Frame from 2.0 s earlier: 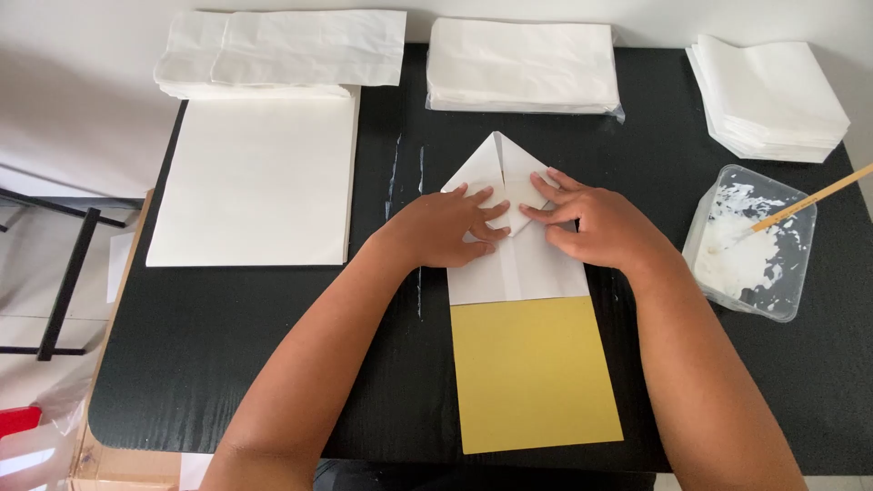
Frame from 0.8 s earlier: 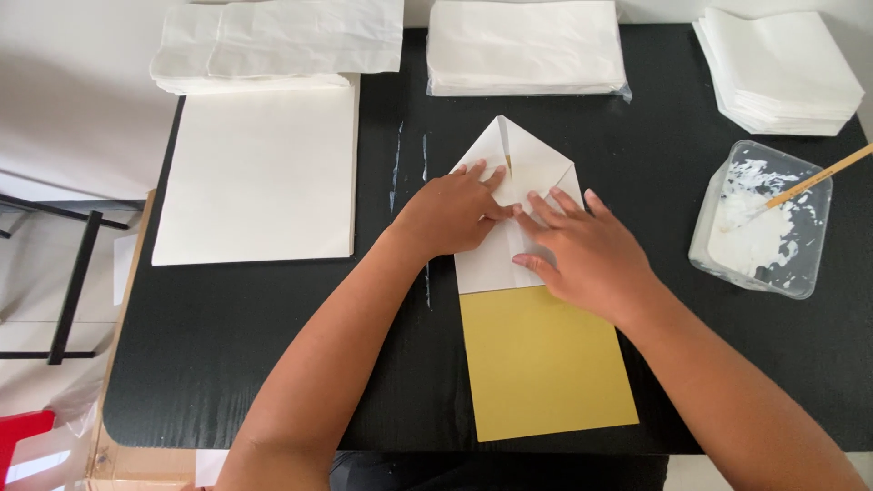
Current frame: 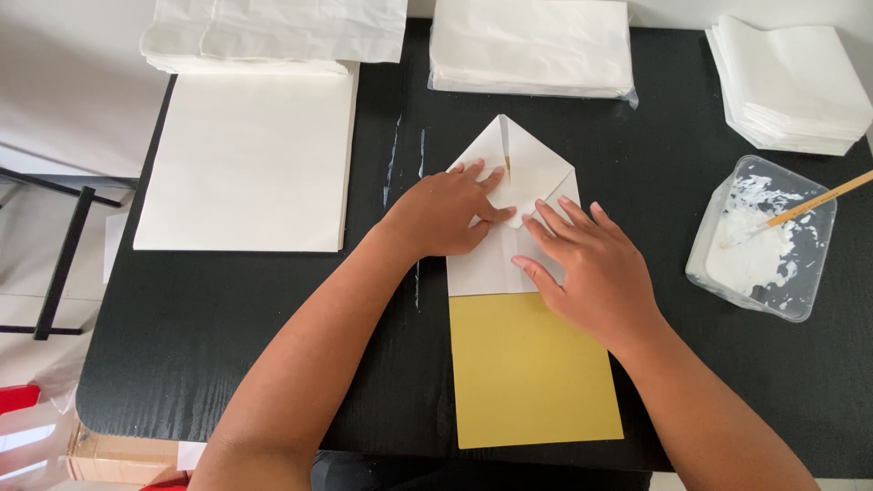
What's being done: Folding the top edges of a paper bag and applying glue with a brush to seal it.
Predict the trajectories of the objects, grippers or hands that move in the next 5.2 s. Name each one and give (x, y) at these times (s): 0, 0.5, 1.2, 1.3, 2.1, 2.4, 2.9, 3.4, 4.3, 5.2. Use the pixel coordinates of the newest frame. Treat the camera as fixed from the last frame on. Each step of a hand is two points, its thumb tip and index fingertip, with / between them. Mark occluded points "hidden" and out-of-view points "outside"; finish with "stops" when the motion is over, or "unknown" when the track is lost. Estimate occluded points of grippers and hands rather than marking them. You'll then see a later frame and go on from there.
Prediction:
left hand: (485, 223)/(511, 212) (487, 221)/(510, 209) (531, 222)/(551, 200) (536, 229)/(547, 200) (492, 246)/(488, 200) (496, 199)/(484, 149) (543, 195)/(544, 167) (556, 178)/(549, 148) (556, 265)/(532, 209) (552, 257)/(524, 206)
right hand: (520, 263)/(524, 221) (506, 276)/(511, 225) (565, 216)/(557, 186) (563, 221)/(553, 189) (508, 265)/(498, 220) (510, 260)/(500, 220) (542, 214)/(550, 175) (538, 216)/(550, 182) (567, 208)/(551, 177) (514, 180)/(504, 154)

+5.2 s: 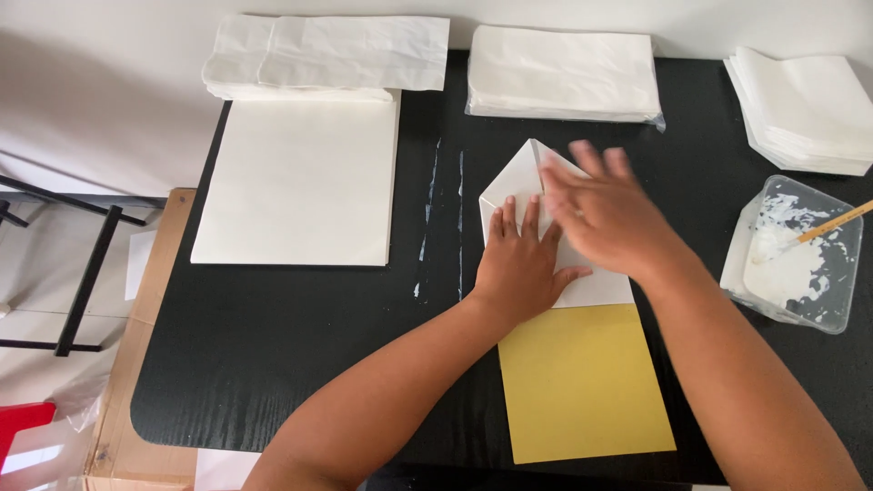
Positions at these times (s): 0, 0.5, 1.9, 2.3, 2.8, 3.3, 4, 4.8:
left hand: (591, 270)/(558, 221) (590, 276)/(558, 218) (656, 269)/(631, 253) (654, 318)/(634, 293) (567, 219)/(564, 202) (650, 238)/(662, 199) (548, 249)/(533, 197) (549, 245)/(544, 215)
right hand: (555, 195)/(540, 171) (519, 162)/(499, 162) (566, 228)/(545, 196) (577, 214)/(547, 191) (582, 213)/(553, 193) (581, 215)/(553, 193) (576, 221)/(549, 199) (632, 431)/(579, 422)

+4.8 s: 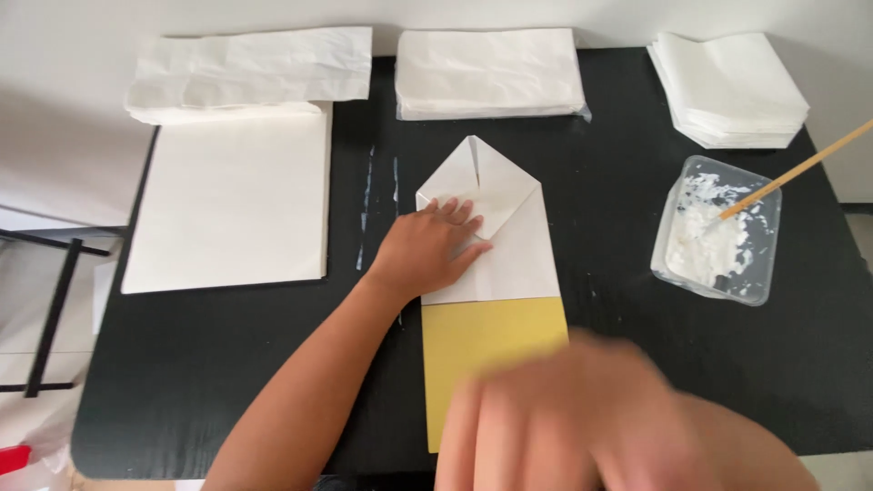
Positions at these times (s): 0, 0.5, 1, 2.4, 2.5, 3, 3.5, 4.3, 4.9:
left hand: (482, 250)/(478, 220) (480, 246)/(481, 222) (479, 247)/(480, 223) (498, 212)/(515, 186) (510, 208)/(527, 182) (496, 197)/(481, 154) (499, 192)/(470, 144) (472, 259)/(473, 239) (463, 241)/(469, 224)

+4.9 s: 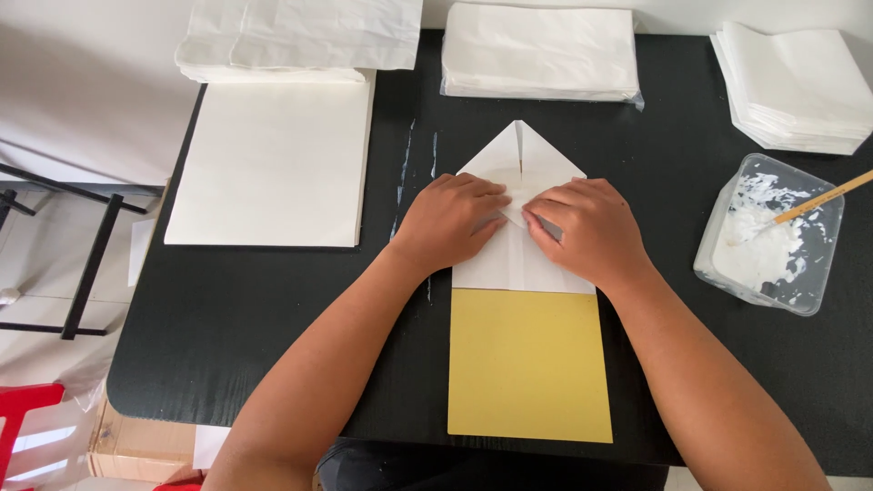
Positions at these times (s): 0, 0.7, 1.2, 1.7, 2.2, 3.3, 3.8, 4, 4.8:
white paper bag with yellow card insert: (524, 278) (531, 292) stops
left hand: (498, 220)/(506, 204) (507, 214)/(514, 204) (513, 209)/(520, 199) (504, 205)/(512, 197) (508, 210)/(507, 206) (500, 234)/(502, 216) (493, 237)/(493, 217) (501, 249)/(500, 219) (499, 249)/(499, 220)
right hand: (530, 219)/(528, 209) (537, 204)/(537, 204) (536, 194)/(541, 199) (539, 190)/(542, 190) (539, 212)/(545, 199) (546, 204)/(533, 191) (536, 224)/(532, 196) (541, 222)/(534, 195) (544, 249)/(535, 227)

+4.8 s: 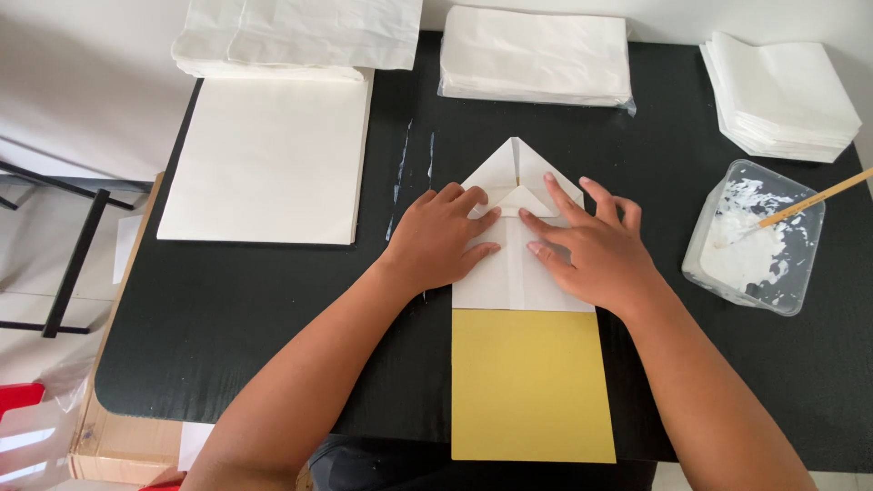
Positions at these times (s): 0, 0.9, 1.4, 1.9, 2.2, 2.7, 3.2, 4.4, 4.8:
white paper bag with yellow card insert: (522, 296) (526, 297) (525, 296) (526, 297) (525, 301) (521, 297) (524, 291) (542, 307) (542, 307)
left hand: (493, 248)/(493, 220) (489, 241)/(493, 217) (497, 239)/(496, 208) (494, 200)/(494, 188) (505, 163)/(494, 144) (512, 150)/(503, 152) (512, 177)/(509, 140) (479, 170)/(506, 155) (497, 163)/(508, 145)
right hand: (537, 249)/(528, 227) (556, 227)/(557, 199) (525, 216)/(516, 195) (527, 217)/(517, 193) (533, 219)/(519, 198) (529, 214)/(514, 191) (525, 221)/(515, 196) (534, 232)/(516, 203) (535, 231)/(516, 201)

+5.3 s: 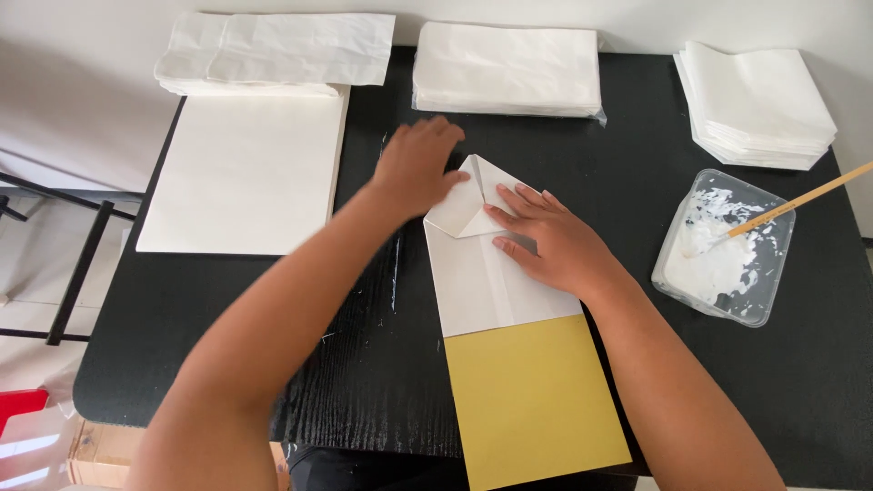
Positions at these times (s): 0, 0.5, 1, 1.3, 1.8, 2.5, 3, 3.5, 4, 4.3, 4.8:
left hand: (465, 178)/(462, 140) (471, 177)/(464, 149) (485, 172)/(476, 144) (484, 174)/(477, 149) (467, 164)/(474, 150) (479, 166)/(481, 166) (490, 178)/(493, 159) (502, 176)/(505, 164) (500, 189)/(511, 176) (491, 185)/(498, 159) (488, 177)/(490, 161)

